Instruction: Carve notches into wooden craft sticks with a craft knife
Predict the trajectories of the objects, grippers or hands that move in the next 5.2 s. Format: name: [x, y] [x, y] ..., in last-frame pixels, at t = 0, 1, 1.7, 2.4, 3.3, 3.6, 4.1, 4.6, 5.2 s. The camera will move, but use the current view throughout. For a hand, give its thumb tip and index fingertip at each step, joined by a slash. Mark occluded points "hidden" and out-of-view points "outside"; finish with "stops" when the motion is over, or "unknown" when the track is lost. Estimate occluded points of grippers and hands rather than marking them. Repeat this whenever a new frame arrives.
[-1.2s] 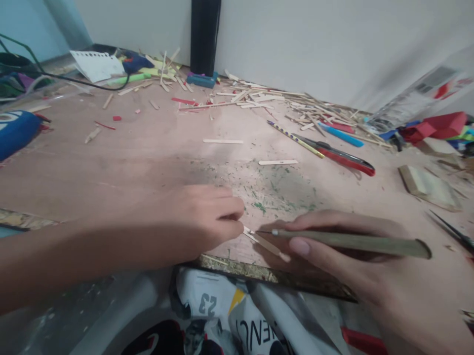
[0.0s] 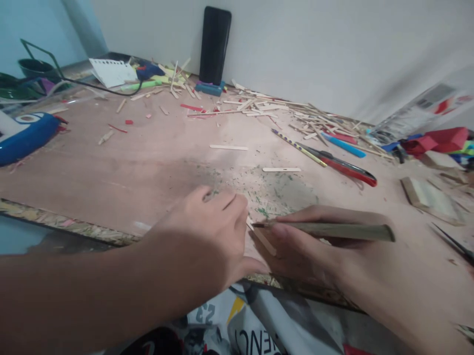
craft knife with olive wooden handle: [326, 231] [324, 242] [321, 251] [319, 259] [317, 260] [317, 265] [316, 264] [311, 285] [312, 284]
flat wooden craft stick: [257, 234] [248, 211] [245, 231] [240, 228] stops
left hand: [267, 261]/[239, 223] [242, 230]/[246, 226] [234, 268]/[240, 238] [240, 268]/[228, 248] [232, 279]/[228, 252] [232, 278]/[231, 251] [233, 277]/[229, 254] [231, 277]/[228, 252] [231, 278]/[231, 247]
right hand: [274, 220]/[276, 227] [281, 229]/[277, 232] unknown

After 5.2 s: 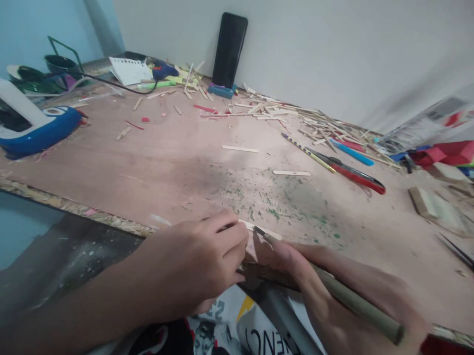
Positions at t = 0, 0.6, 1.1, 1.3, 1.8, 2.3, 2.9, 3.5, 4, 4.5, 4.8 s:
craft knife with olive wooden handle: [329, 283] [329, 283] [325, 295] [326, 279] [331, 255] [323, 254] [309, 260] [302, 248] [296, 247] [291, 244] [291, 238]
flat wooden craft stick: [253, 228] [254, 227] [257, 229] [255, 225] [256, 226] [255, 227] [254, 222] [250, 212] [247, 208] [243, 204] [245, 203]
left hand: [242, 276]/[243, 246] [245, 274]/[245, 244] [242, 275]/[245, 245] [243, 274]/[247, 243] [245, 272]/[236, 253] [245, 277]/[240, 249] [243, 274]/[247, 244] [244, 279]/[251, 245] [235, 242]/[246, 227] [229, 244]/[248, 225] [230, 248]/[246, 229]
right hand: [277, 246]/[279, 252] [285, 252]/[281, 252] [269, 251]/[275, 267] [279, 248]/[279, 249] [295, 243]/[291, 233] [306, 244]/[291, 239] [288, 254]/[273, 240] [287, 241]/[268, 228] [285, 238]/[265, 223] [282, 236]/[261, 219] [283, 230]/[263, 217]

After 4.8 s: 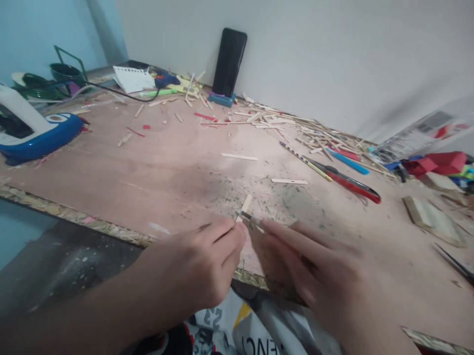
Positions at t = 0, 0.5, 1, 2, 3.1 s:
craft knife with olive wooden handle: [289, 248] [303, 250] [310, 252] [324, 255] [310, 252]
flat wooden craft stick: [243, 211] [242, 219] [244, 227] [253, 240] [250, 239]
left hand: [228, 257]/[244, 238] [258, 290]/[247, 247] [235, 239]/[236, 245] [235, 224]/[238, 236] [226, 226]/[236, 241]
right hand: [280, 239]/[261, 226] [290, 240]/[274, 232] [293, 241]/[277, 232] [314, 237]/[301, 263] [285, 238]/[275, 256]

